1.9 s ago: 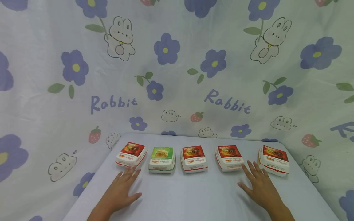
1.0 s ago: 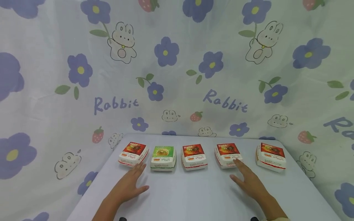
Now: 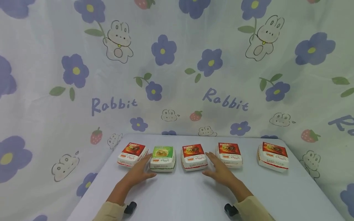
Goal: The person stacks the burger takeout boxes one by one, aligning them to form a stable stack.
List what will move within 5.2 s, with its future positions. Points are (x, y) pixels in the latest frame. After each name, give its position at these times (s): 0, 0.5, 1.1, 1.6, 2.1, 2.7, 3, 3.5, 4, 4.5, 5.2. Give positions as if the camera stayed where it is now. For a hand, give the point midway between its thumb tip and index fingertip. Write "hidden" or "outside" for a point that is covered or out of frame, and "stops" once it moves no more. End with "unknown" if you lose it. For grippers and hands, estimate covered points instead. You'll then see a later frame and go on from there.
green and white burger box: (163, 158) (163, 157) (164, 158) (165, 150) (172, 145) (180, 144) (183, 146) (187, 147) stops
red and white burger box: (194, 157) (194, 156) (192, 157) (193, 159) (191, 159) (189, 161) (189, 166) stops
left hand: (148, 166) (153, 162) (153, 160) (152, 153) (159, 149) (167, 146) (171, 148) (175, 149) (176, 152) stops
right hand: (199, 164) (195, 159) (193, 159) (193, 161) (192, 161) (191, 161) (192, 156) (193, 153) (194, 155) stops

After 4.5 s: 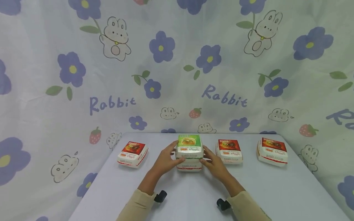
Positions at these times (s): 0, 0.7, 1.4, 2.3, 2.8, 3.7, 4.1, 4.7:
red and white burger box: (133, 154) (133, 154) (133, 154) (134, 154) (136, 154) (139, 152) (142, 145) (149, 139)
left hand: (176, 151) (176, 152) (158, 153) (117, 154) (120, 157) (126, 154) (129, 148) (137, 142)
right hand: (195, 153) (195, 153) (195, 151) (194, 148) (194, 147) stops

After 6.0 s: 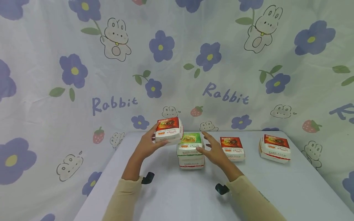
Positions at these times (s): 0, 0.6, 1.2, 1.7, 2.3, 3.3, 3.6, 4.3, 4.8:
red and white burger box: (169, 130) (181, 128) (187, 129) (189, 129) (190, 130) stops
left hand: (157, 132) (169, 130) (175, 131) (178, 132) (176, 133) (176, 137) stops
right hand: (193, 140) (193, 138) (194, 136) (196, 135) (197, 135) (197, 138) (197, 138) (197, 139) (209, 141)

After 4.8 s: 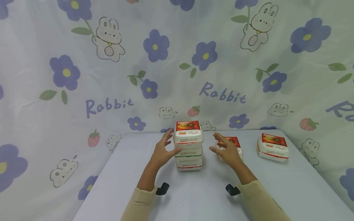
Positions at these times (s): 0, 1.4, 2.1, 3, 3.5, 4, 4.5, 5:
red and white burger box: (231, 147) (229, 149) (226, 150) (224, 147) (226, 138) (225, 129) (224, 122) (215, 117)
left hand: (171, 139) (173, 133) (173, 132) (173, 131) (173, 130) stops
right hand: (206, 141) (229, 152) (227, 153) (226, 149) (228, 141) (227, 132) (226, 126) (219, 119)

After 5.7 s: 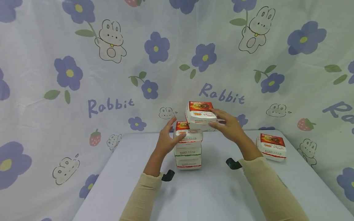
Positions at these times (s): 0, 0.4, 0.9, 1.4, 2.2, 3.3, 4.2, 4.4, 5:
red and white burger box: (201, 114) (195, 116) (191, 116) (190, 116) (188, 117) stops
left hand: (175, 125) (177, 123) (176, 122) (174, 122) (173, 122) (172, 125) (171, 126) (170, 126) (168, 129)
right hand: (204, 116) (198, 116) (194, 117) (193, 119) (193, 119) (194, 122) (195, 123) (195, 123) (201, 125)

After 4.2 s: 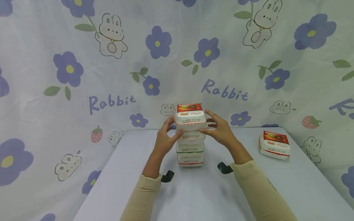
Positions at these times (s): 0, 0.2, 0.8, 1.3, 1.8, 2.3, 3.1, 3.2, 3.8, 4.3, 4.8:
red and white burger box: (274, 144) (274, 144) (274, 144) (274, 144) (274, 144) (273, 144) (275, 145) (274, 144) (273, 144) (272, 143) (261, 140)
right hand: (197, 120) (197, 120) (203, 123) (220, 131) (246, 137) (269, 138) (279, 147) (279, 148) (277, 149) (275, 148) (263, 145)

